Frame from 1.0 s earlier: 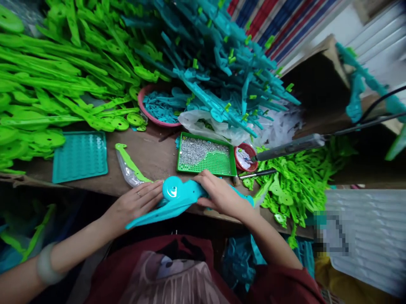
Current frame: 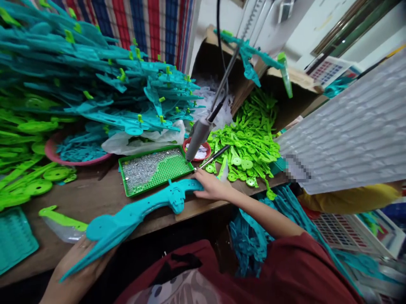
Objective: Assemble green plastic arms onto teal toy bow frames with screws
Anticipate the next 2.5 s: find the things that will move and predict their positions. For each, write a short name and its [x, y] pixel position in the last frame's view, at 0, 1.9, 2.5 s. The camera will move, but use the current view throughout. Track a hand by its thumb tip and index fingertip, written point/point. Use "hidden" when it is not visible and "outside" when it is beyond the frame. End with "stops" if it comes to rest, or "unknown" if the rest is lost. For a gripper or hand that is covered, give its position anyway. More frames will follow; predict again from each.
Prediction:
teal bow cover half: [152, 203] hidden outside

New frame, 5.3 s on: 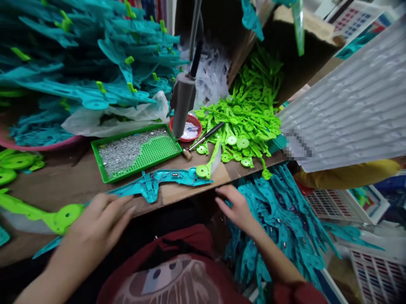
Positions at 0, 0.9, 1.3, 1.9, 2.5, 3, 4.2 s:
green arm with clear blade: [211, 161] [209, 162] [210, 160] [207, 159] [205, 168] [207, 165] [208, 165]
small green plastic clip: hidden [186, 181] [184, 181] [177, 187] [144, 177] [109, 167] [109, 167]
right hand: [214, 201]/[211, 194] [213, 183]/[202, 170] [210, 176]/[202, 167] [205, 181]/[197, 169] [206, 178]/[201, 166] [198, 189]/[194, 175] [200, 193]/[197, 179]

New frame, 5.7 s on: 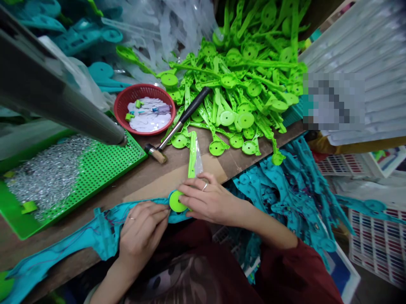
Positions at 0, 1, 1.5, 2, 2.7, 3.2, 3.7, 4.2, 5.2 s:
teal bow frame half with wiring: [103, 232] [102, 232] [103, 230] [101, 233] [100, 234] [99, 235] [98, 237] [92, 235] [95, 237]
left hand: [166, 215]/[169, 214] [163, 215]/[166, 218] [163, 214]/[165, 215] [161, 214]/[162, 217] [161, 214]/[162, 217] [161, 214]/[164, 215] [154, 215]/[158, 217] [148, 226]/[153, 221] [146, 216]/[147, 221]
right hand: [185, 213]/[181, 201] [182, 215]/[180, 200] [180, 216]/[180, 198] [180, 214]/[178, 200] [180, 214]/[180, 204] [180, 214]/[178, 205] [181, 214]/[178, 206] [179, 214]/[173, 208] [158, 207]/[159, 208]

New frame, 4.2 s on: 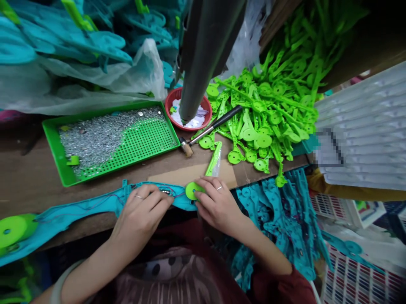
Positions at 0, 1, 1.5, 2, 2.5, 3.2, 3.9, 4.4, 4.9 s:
teal bow frame half with wiring: [122, 199] [121, 202] [121, 201] [119, 197] [128, 197] [128, 195] [128, 195] [100, 211] [104, 208]
left hand: [171, 204]/[174, 202] [168, 197]/[167, 202] [164, 198]/[163, 195] [154, 209]/[158, 201] [130, 208]/[129, 200] [125, 208]/[127, 200] [122, 214]/[134, 204] [56, 223]/[62, 205] [58, 229]/[68, 219]
right hand: [196, 202]/[192, 196] [178, 192]/[177, 193] [180, 192]/[178, 193] [181, 197]/[179, 195] [134, 190]/[140, 190] [137, 192]/[136, 193] [138, 189]/[138, 193] [111, 206]/[113, 204] [83, 216]/[77, 220]

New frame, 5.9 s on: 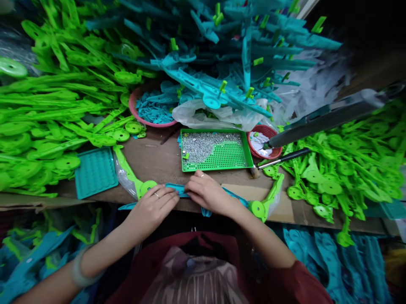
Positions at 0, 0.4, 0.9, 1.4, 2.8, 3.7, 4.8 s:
left hand: [173, 203]/[180, 199] [174, 201]/[179, 196] [175, 200]/[178, 197] [175, 200]/[177, 197] [176, 200]/[179, 199] [176, 196]/[175, 196] [165, 212]/[169, 203]
right hand: [187, 194]/[186, 195] [185, 191]/[187, 193] [189, 192]/[190, 194] [190, 191]/[190, 192] [186, 190]/[185, 194] [189, 193]/[184, 191] [172, 200]/[171, 199]

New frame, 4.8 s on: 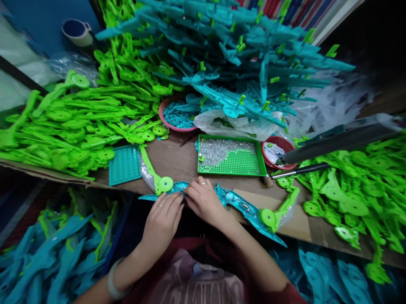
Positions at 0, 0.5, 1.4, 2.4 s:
teal bow frame half with wiring: [219, 195] [219, 195] [217, 195] [230, 194]
left hand: [180, 206]/[184, 198] [175, 200]/[180, 193] stops
right hand: [186, 197]/[186, 196] [184, 191]/[181, 194] [185, 187]/[183, 192] [200, 199]/[196, 189]

